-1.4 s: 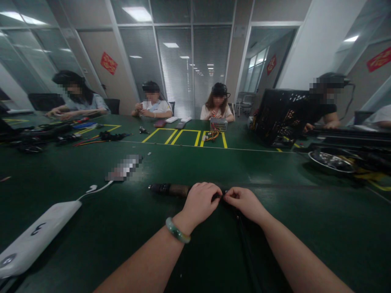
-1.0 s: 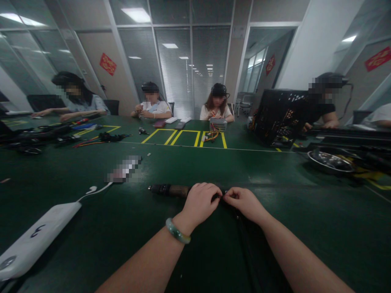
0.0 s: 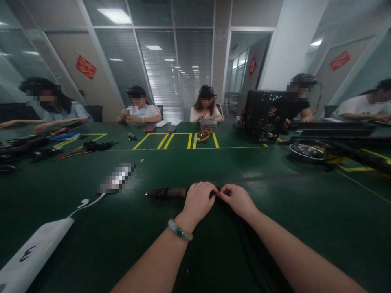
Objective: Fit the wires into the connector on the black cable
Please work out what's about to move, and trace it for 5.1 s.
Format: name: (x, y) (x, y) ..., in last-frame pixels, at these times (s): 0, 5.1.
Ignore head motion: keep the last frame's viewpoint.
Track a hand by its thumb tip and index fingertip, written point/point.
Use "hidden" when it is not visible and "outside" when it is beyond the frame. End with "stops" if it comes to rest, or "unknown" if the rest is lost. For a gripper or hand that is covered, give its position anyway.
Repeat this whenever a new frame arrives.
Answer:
black and brown cylindrical tool with black cable: (188, 194) (223, 226)
left hand: (214, 196)/(217, 193) (252, 267)/(259, 238)
right hand: (219, 194)/(221, 197) (267, 271)/(255, 242)

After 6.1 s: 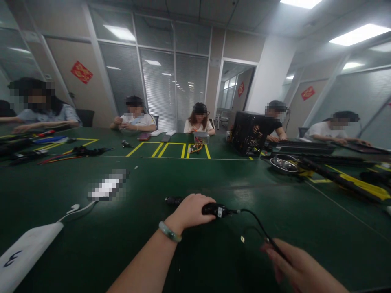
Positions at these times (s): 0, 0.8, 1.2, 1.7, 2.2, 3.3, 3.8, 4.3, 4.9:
black and brown cylindrical tool with black cable: (197, 206) (187, 203) (181, 203) (178, 204) (179, 204) stops
left hand: (215, 217)/(216, 204) (212, 209)/(216, 200) (205, 208)/(208, 201) (205, 205)/(206, 202) (206, 204)/(206, 203) (209, 207)/(209, 205) stops
right hand: (271, 254)/(266, 260) (217, 216)/(220, 217) (219, 204)/(219, 207) (220, 194)/(219, 195) (216, 197)/(215, 198) (215, 207)/(215, 208) stops

